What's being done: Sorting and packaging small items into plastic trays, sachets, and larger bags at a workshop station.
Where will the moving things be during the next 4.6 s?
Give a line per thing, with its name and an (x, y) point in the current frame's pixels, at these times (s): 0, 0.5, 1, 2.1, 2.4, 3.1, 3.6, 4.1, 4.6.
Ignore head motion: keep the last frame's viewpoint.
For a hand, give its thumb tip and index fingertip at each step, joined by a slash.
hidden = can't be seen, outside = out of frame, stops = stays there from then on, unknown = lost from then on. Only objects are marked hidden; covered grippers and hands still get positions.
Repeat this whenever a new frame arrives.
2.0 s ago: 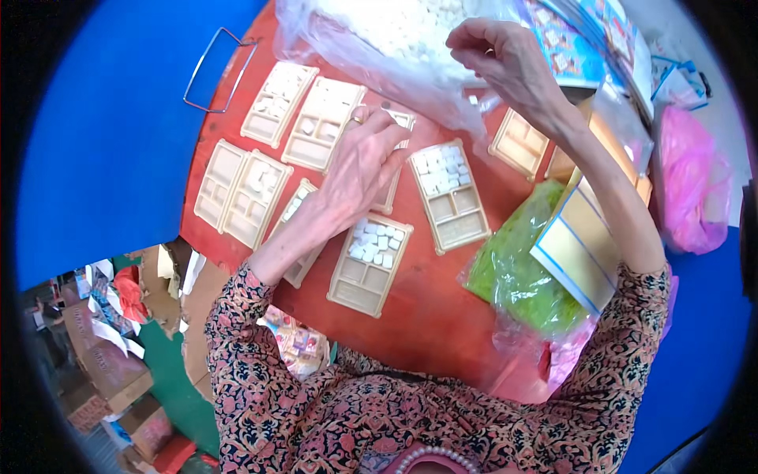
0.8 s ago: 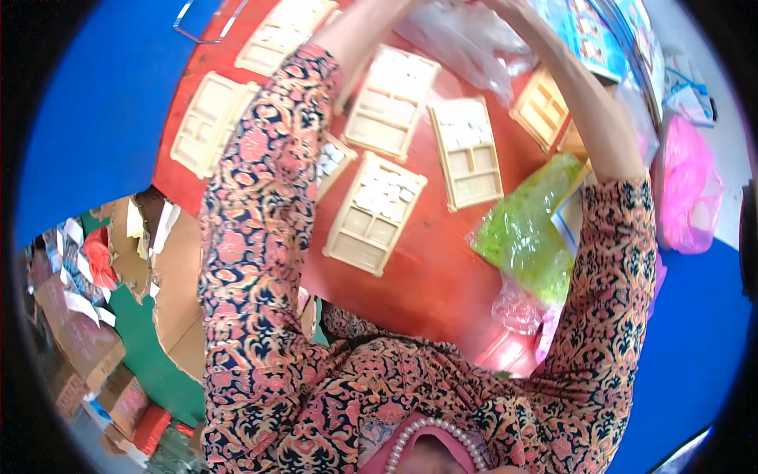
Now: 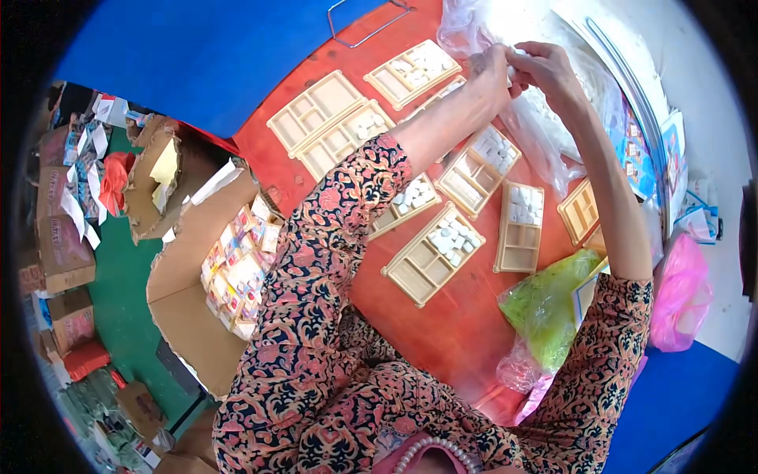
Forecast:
handful of small white cubes: (512, 69) (482, 84) (337, 70) (380, 131) (406, 159) stops
beige plastic compartment tray: (314, 110) (314, 110) (314, 110) (314, 110) (314, 110) (314, 110) (314, 110) (337, 124) (340, 123)
left hand: (508, 48)/(516, 56) (488, 65)/(493, 69) (348, 46)/(362, 57) (360, 98)/(381, 105) (363, 120)/(374, 114) (388, 141)/(393, 130) (414, 144)/(418, 136) (330, 99)/(334, 90) (349, 108)/(351, 97)
right hand: (505, 49)/(504, 55) (491, 63)/(484, 64) (432, 63)/(426, 59) (387, 115)/(381, 108) (408, 105)/(398, 94) (402, 112)/(402, 106) (580, 50)/(582, 54) (563, 76)/(562, 63) (565, 75)/(565, 76)

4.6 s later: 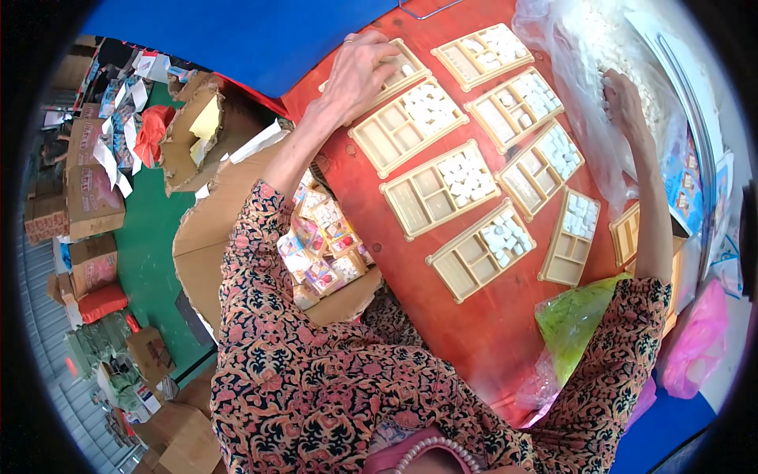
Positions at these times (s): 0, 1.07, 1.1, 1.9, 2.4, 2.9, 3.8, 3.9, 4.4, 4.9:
handful of small white cubes: hidden (395, 54) (397, 56) (421, 77) stops
beige plastic compartment tray: (379, 78) (397, 92) stops
left hand: (392, 65)/(396, 54) (386, 66)/(391, 54) (383, 67)/(387, 55) (401, 79)/(403, 58) (428, 109)/(417, 61) (426, 118)/(423, 66) (417, 113)/(400, 63) unknown
right hand: (609, 82)/(609, 83) (407, 55)/(408, 42) (403, 62)/(404, 44) (436, 49)/(430, 47) (436, 70)/(435, 56) (469, 92)/(457, 81) (447, 71)/(437, 59) (448, 66)/(438, 52) (426, 57)/(420, 44) (441, 54)/(435, 36)

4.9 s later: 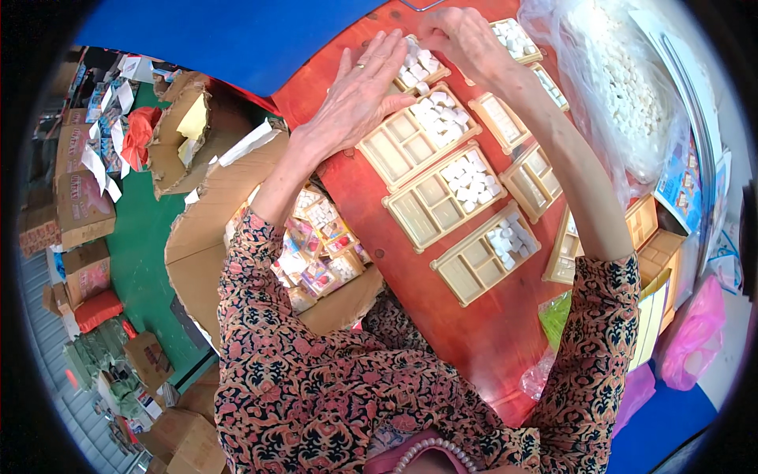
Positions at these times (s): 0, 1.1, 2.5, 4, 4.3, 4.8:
beige plastic compartment tray: (391, 78) (379, 69) (385, 68) stops
left hand: (415, 104)/(404, 44) (412, 105)/(402, 55) (412, 103)/(401, 50) (478, 38)/(477, 34) (471, 39)/(464, 33) (469, 31)/(467, 27)
right hand: (432, 34)/(426, 15) (421, 71)/(427, 64) (427, 55)/(420, 49) (525, 49)/(530, 43) (526, 44)/(530, 44) (506, 44)/(508, 41)

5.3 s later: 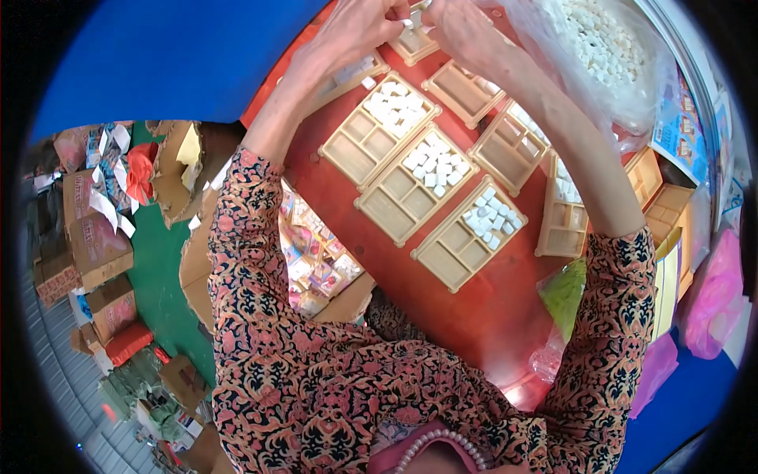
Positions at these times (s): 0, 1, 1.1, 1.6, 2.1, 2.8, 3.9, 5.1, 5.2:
pinch of small white cubes: hidden (430, 34) (436, 33) (514, 24) hidden hidden hidden hidden hidden
small white cube: (368, 83) (368, 83) (368, 83) (368, 83) (363, 85) (384, 57) hidden hidden hidden
left hand: (399, 21)/(398, 19) (359, 84)/(352, 83) (363, 79)/(353, 80) (359, 90)/(365, 81) (356, 84)/(348, 79) (382, 58)/(375, 50) (438, 37)/(435, 38) (569, 31)/(571, 27) (526, 18)/(524, 15)
right hand: (434, 32)/(430, 19) (438, 17)/(437, 20) (443, 29)/(442, 28) (523, 26)/(518, 25) (562, 32)/(558, 18) (458, 75)/(455, 67) (472, 95)/(472, 90) (607, 47)/(603, 37) (595, 38)/(590, 27)

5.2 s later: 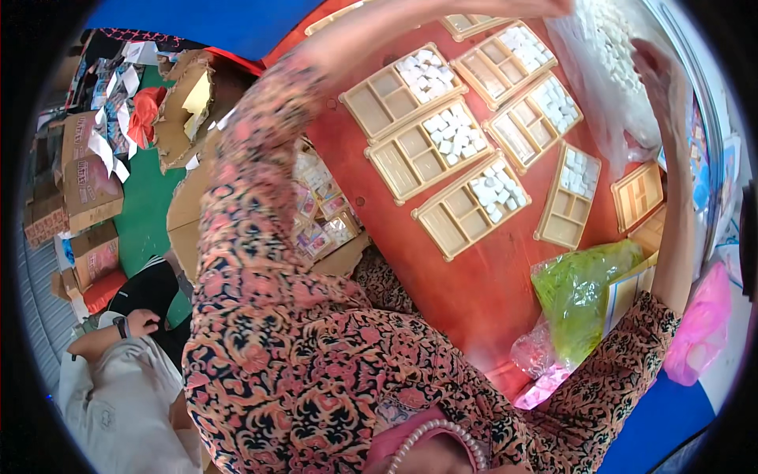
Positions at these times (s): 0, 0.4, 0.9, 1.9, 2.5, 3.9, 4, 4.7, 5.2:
small white cube: hidden hidden hidden hidden hidden hidden hidden (434, 59) (475, 49)
left hand: (575, 16)/(574, 14) (421, 141)/(429, 79) (419, 142)/(417, 77) (416, 126)/(410, 62) unknown
right hand: (637, 53)/(633, 42) (478, 80)/(476, 64) (441, 86)/(444, 69) (427, 70)/(433, 60) (443, 66)/(446, 58) (439, 48)/(437, 46) (438, 50)/(437, 49) (432, 48)/(425, 52) (471, 47)/(466, 49)

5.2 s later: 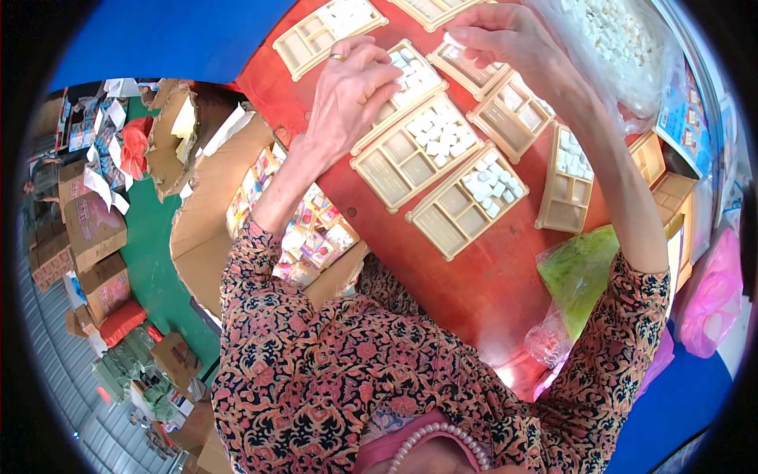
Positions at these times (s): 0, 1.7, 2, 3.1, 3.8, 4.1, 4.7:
small white cube: (452, 39) (557, 59) (571, 94) (498, 151) (499, 175) (483, 175) hidden
left hand: (393, 83)/(395, 73) (397, 95)/(400, 89) (393, 95)/(399, 87) (408, 139)/(417, 134) (480, 193)/(485, 188) (459, 176)/(466, 159) (457, 188)/(468, 162)
right hand: (447, 37)/(443, 40) (565, 50)/(559, 52) (578, 94)/(572, 92) (507, 138)/(506, 137) (513, 170)/(514, 171) (493, 171)/(494, 169) (493, 146)/(495, 148)

